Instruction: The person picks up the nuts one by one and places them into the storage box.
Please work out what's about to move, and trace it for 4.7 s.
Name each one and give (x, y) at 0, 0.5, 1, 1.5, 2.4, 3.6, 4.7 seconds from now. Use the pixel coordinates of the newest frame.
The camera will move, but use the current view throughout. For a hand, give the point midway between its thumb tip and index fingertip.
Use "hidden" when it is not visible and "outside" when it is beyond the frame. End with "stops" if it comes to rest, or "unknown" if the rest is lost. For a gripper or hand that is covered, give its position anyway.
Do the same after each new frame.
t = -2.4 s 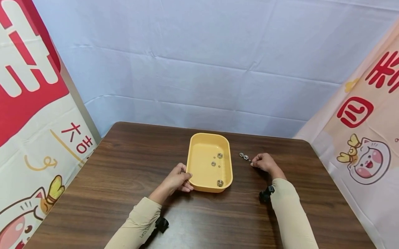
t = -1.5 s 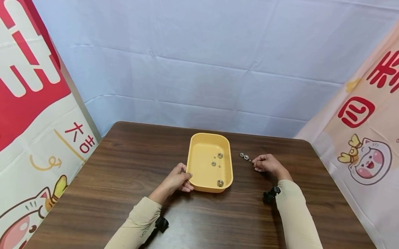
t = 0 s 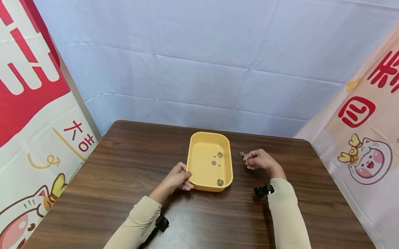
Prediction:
small metal nut: (244, 159) (239, 158) (233, 154) (229, 153) (216, 152) (209, 159) (212, 168)
right hand: (251, 161) (246, 160) (240, 157) (236, 154) (223, 154) (216, 158) (214, 156)

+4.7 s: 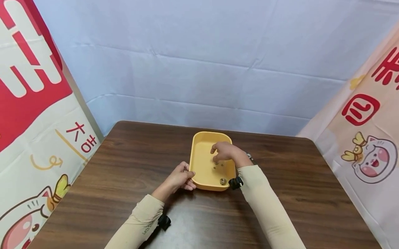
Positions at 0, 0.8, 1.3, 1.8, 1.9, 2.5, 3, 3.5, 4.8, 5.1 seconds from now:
right hand: (216, 156) (232, 156) (237, 157) (245, 159) (246, 159) (251, 162) (255, 162) stops

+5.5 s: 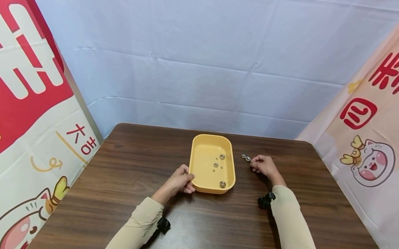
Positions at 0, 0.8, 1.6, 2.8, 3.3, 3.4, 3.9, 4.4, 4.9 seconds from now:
small metal nut: (251, 162) (249, 163) (242, 156) (232, 151) (224, 151) (223, 151) (219, 151) (213, 154) (216, 160)
right hand: (256, 163) (255, 164) (249, 159) (238, 153) (231, 153) (230, 153) (226, 153) (220, 155) (225, 159)

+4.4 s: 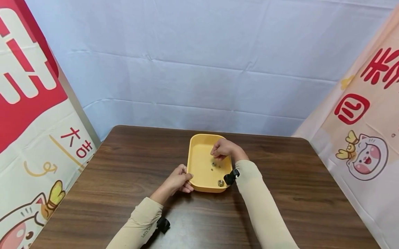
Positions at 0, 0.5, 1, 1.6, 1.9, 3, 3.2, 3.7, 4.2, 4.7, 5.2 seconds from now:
small metal nut: (211, 154) (214, 159) (217, 160) (222, 162) stops
right hand: (218, 154) (222, 158) (222, 159) (212, 156) (211, 156) (223, 157) (226, 157) (234, 157) (238, 158) (243, 159) (248, 161)

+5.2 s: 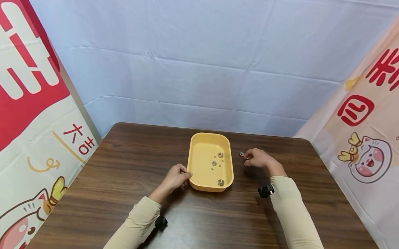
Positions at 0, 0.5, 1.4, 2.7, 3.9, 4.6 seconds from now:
large silver hex nut: (246, 156) (246, 156) (246, 156) (244, 158) (238, 158) (233, 157)
right hand: (249, 161) (251, 160) (250, 158) (249, 158) (243, 160) (237, 159)

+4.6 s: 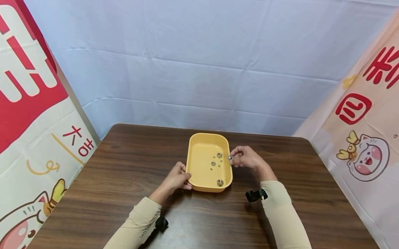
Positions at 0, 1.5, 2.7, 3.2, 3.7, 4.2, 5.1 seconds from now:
large silver hex nut: (231, 157) (218, 155) (207, 158) (202, 172) stops
right hand: (235, 159) (225, 156) (214, 158) (214, 157) (210, 160) (215, 160) (227, 157)

